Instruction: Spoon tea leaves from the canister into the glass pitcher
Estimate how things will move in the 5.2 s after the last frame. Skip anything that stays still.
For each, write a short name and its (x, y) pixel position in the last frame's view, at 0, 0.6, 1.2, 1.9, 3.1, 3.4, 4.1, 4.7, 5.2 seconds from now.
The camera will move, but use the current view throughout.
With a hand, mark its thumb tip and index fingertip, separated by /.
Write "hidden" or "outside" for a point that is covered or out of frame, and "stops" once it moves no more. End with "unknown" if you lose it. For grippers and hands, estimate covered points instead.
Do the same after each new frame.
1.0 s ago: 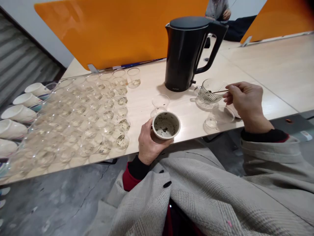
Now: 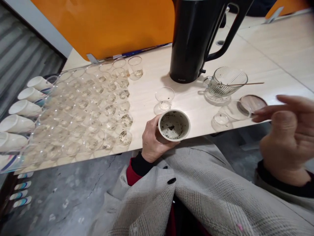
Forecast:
beige ceramic tea canister: (173, 128) (177, 129) (203, 89) (162, 67) (157, 82) stops
left hand: (180, 141)/(162, 115) (183, 142)/(168, 117) (173, 131)/(164, 114) (169, 128)/(165, 117) (166, 128)/(163, 117) (159, 123)/(152, 109) (164, 125)/(158, 109) stops

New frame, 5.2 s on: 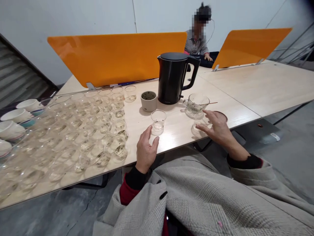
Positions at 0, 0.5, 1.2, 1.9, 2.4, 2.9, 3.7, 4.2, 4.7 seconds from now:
round wooden lid: (220, 117) (215, 117) (231, 109) (151, 90) (148, 95) stops
right hand: (197, 124)/(201, 110) (212, 120)/(213, 118) (234, 114)/(235, 114) (154, 91)/(154, 93) (152, 97)/(150, 98) (147, 96)/(146, 94) (148, 90)/(145, 78) unknown

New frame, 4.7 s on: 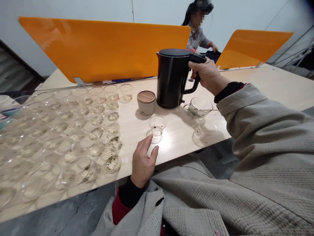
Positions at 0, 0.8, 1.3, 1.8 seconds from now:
black electric kettle: (172, 78) (249, 3) (240, 82) (234, 140)
left hand: (156, 146)/(154, 135) (157, 148)/(153, 136) (211, 180)/(188, 133) (205, 147)/(198, 124)
right hand: (183, 63)/(194, 65) outside unknown

